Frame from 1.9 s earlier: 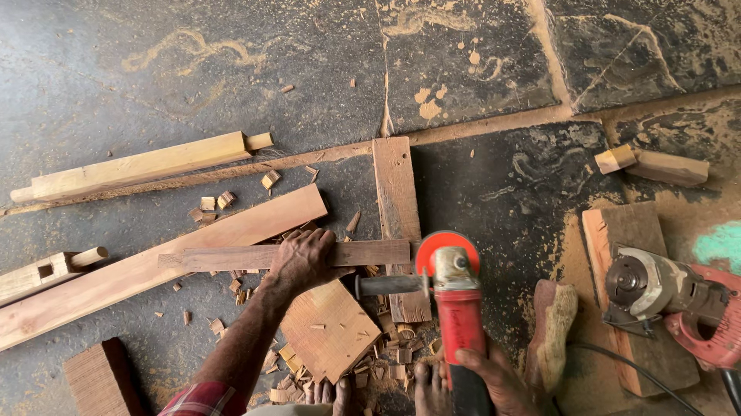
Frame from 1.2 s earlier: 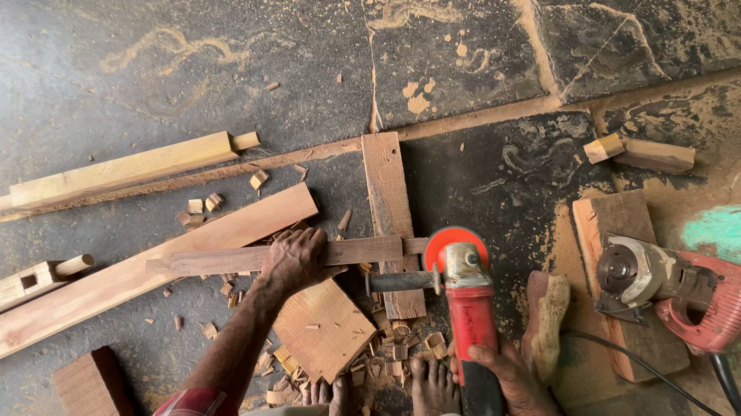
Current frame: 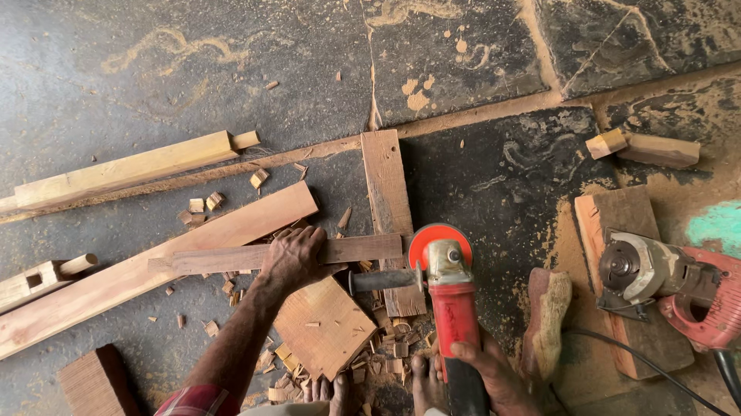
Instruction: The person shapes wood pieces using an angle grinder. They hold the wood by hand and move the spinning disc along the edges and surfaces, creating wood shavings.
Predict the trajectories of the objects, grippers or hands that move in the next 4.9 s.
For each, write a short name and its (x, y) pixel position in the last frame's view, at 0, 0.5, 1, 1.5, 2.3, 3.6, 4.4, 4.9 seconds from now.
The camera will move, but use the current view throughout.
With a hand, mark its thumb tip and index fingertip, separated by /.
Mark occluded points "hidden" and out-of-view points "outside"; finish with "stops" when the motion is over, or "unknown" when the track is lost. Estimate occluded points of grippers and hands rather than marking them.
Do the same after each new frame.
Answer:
red angle grinder: (453, 305) (453, 305) (481, 315) (455, 299) (463, 301) (463, 320) (475, 316) (445, 299)
left hand: (340, 268)/(320, 242) (341, 267)/(319, 243) (337, 266)/(315, 223) (335, 264)/(318, 220) (339, 264)/(316, 236) (339, 261)/(318, 232) (336, 262)/(329, 223) (342, 291)/(327, 237)
right hand: (459, 346)/(447, 333) (457, 344)/(442, 332) (489, 366)/(480, 341) (458, 337)/(442, 327) (471, 338)/(456, 324) (464, 362)/(452, 344) (481, 362)/(465, 349) (453, 340)/(441, 325)

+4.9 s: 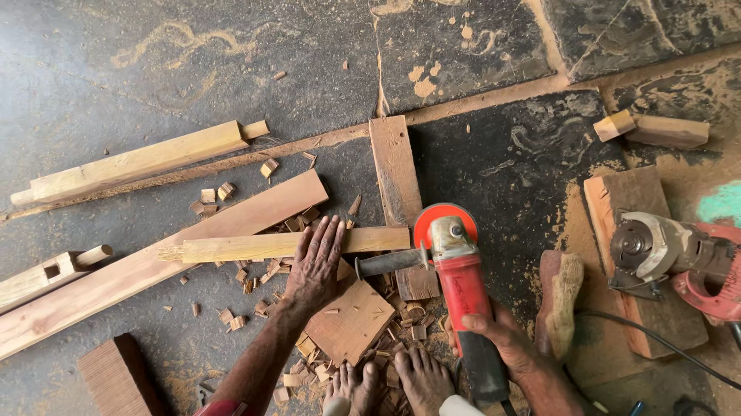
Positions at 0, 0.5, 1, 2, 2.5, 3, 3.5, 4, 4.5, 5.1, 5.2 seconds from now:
red angle grinder: (461, 281) (470, 280) (477, 288) (468, 298) (511, 315) (489, 308) (477, 297) (493, 307) (467, 299) (497, 306) (479, 306)
two-tone wooden rail with tenon ends: (296, 244) (296, 244) (295, 244) (299, 243) (304, 232) (304, 229) (303, 230) (302, 241) stops
left hand: (356, 277)/(341, 224) (358, 278)/(340, 223) (359, 279)/(339, 224) (357, 276)/(343, 223) (340, 248)/(329, 208) (352, 264)/(331, 212) (339, 256)/(330, 205) (335, 259)/(326, 223) stops
right hand: (471, 319)/(456, 308) (477, 317)/(459, 305) (486, 329)/(469, 313) (478, 336)/(459, 322) (518, 358)/(493, 346) (496, 346)/(475, 335) (487, 340)/(467, 329) (503, 352)/(481, 338) (473, 338)/(457, 328) (498, 349)/(478, 338) (485, 348)/(469, 335)

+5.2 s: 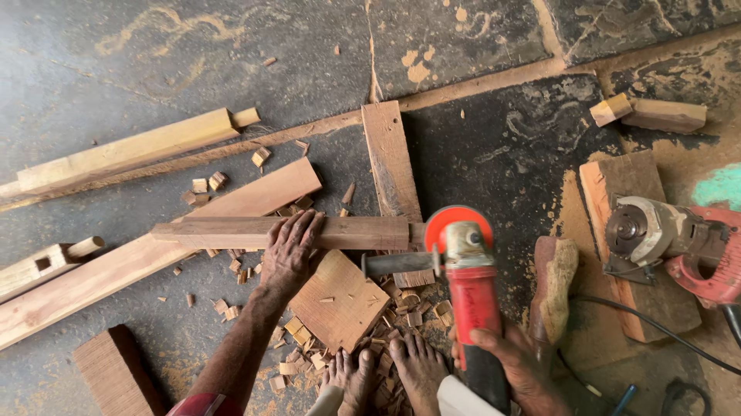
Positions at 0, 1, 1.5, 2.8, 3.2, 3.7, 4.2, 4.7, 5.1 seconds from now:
red angle grinder: (472, 290) (475, 291) (461, 293) (487, 297) (459, 285) (462, 283) (461, 287) (462, 282) (461, 281)
right hand: (478, 332)/(463, 319) (478, 333)/(465, 321) (467, 332)/(452, 323) (487, 340)/(472, 327) (465, 325)/(451, 307) (470, 325)/(455, 306) (469, 329)/(453, 317) (468, 322)/(452, 312) (466, 322)/(451, 311)

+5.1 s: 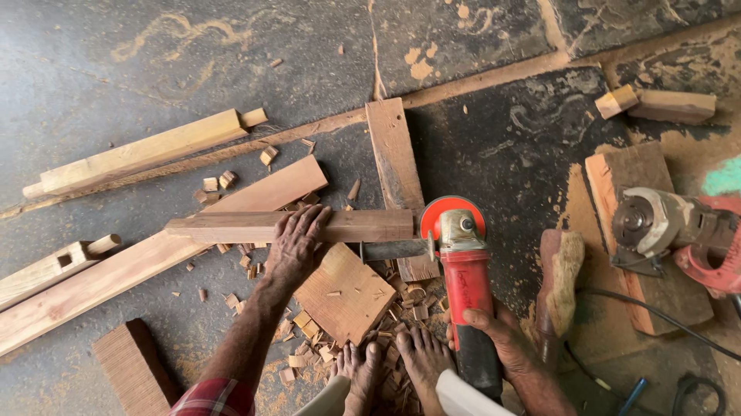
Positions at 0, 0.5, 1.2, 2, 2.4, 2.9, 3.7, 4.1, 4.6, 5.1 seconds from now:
red angle grinder: (465, 274) (461, 271) (475, 285) (500, 294) (462, 274) (464, 277) (471, 279) (504, 284) (501, 280) (465, 264)
left hand: (332, 244)/(327, 208) (335, 251)/(326, 214) (335, 246)/(328, 211) (335, 245)/(325, 208) (336, 241)/(328, 203) (335, 244)/(329, 208) (335, 241)/(329, 203) (330, 235)/(329, 199) (349, 233)/(322, 204) (351, 219)/(323, 212)
right hand: (471, 313)/(457, 304) (468, 311)/(456, 302) (484, 328)/(465, 318) (508, 337)/(492, 324) (468, 315)/(457, 297) (473, 317)/(460, 301) (480, 322)/(464, 312) (508, 325)/(489, 316) (507, 320)/(488, 312) (470, 303)/(457, 294)

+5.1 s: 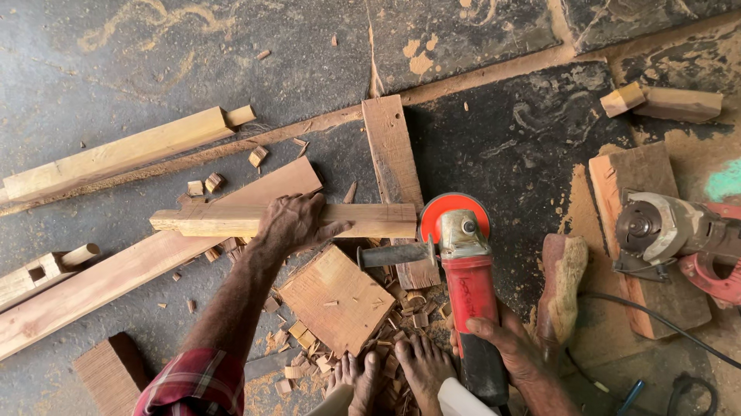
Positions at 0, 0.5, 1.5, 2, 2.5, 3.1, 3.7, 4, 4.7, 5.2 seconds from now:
red angle grinder: (469, 277) (481, 282) (480, 287) (473, 291) (474, 293) (466, 280) (494, 294) (495, 289) (463, 276) (481, 283)
right hand: (476, 321)/(460, 306) (485, 323)/(470, 311) (483, 329)/(467, 314) (476, 333)/(456, 322) (478, 333)/(459, 322) (471, 323)/(456, 308) (501, 343)/(478, 329) (494, 334)/(475, 319) (468, 317)/(457, 297) (486, 327)/(467, 310)

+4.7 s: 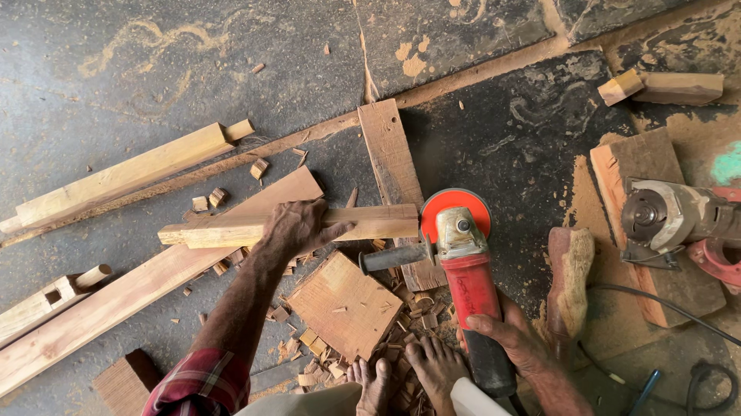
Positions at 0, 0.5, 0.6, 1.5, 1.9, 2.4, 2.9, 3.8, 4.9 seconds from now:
red angle grinder: (469, 276) (487, 282) (473, 278) (482, 282) (497, 285) (520, 295) (480, 278) (512, 285) (498, 286)
right hand: (476, 318)/(464, 297) (494, 327)/(475, 310) (483, 321)/(465, 305) (490, 329)/(473, 312) (503, 328)/(483, 314) (526, 341)/(506, 324) (487, 318)/(470, 303) (519, 330)/(499, 317) (502, 328)/(484, 315)

